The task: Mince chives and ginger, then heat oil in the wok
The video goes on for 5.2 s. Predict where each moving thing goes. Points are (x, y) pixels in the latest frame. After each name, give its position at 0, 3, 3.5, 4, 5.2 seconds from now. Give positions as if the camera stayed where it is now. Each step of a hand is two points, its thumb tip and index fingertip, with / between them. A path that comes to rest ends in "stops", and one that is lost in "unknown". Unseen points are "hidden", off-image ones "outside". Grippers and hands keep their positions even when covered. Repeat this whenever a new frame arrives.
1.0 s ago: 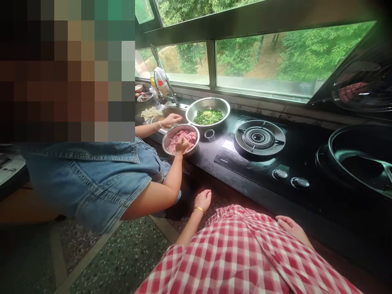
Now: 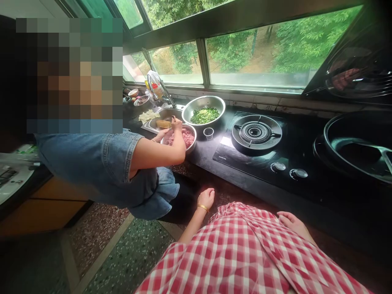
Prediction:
left hand: (213, 192)/(214, 190) (222, 182)/(220, 175) (222, 184)/(220, 177) (223, 185)/(220, 178) (229, 188)/(229, 184)

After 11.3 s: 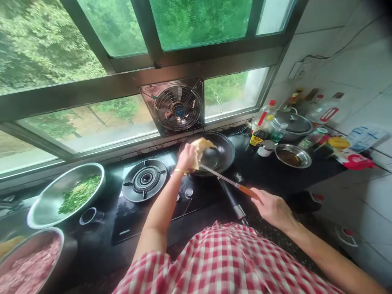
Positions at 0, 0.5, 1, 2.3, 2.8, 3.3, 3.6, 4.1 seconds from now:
metal spatula with wooden handle: (228, 180) (205, 179) (209, 172) (251, 177) (244, 174) (244, 172) (236, 172) (243, 173)
beige paper towel: (200, 150) (181, 145) (173, 135) (184, 152) (197, 139) (209, 142) (216, 144) (206, 146)
left hand: (194, 147)/(195, 150) (179, 148)/(179, 144) (163, 131)/(166, 134) (189, 145)/(186, 145) (197, 132)/(194, 135) unknown
right hand: (254, 199)/(249, 189) (220, 194)/(213, 183) (230, 197)/(224, 186) (236, 201)/(237, 197) (234, 201)/(233, 196) stops

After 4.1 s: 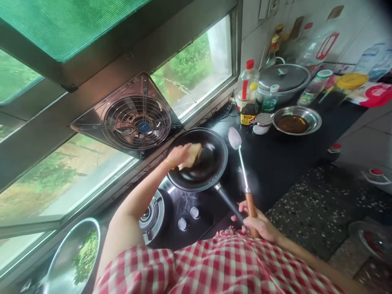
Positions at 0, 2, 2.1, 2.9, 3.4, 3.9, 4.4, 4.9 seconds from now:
beige paper towel: (192, 155) hidden (198, 197) (174, 169) (169, 190) (172, 184) (220, 181) (173, 153)

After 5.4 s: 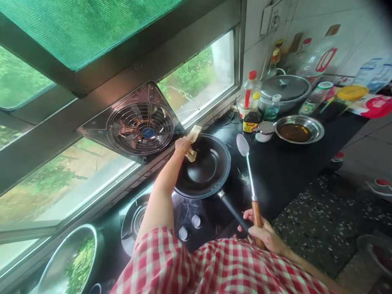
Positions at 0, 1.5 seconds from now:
beige paper towel: (192, 141) (208, 183)
left hand: (189, 142)/(191, 139) (209, 182)/(212, 181)

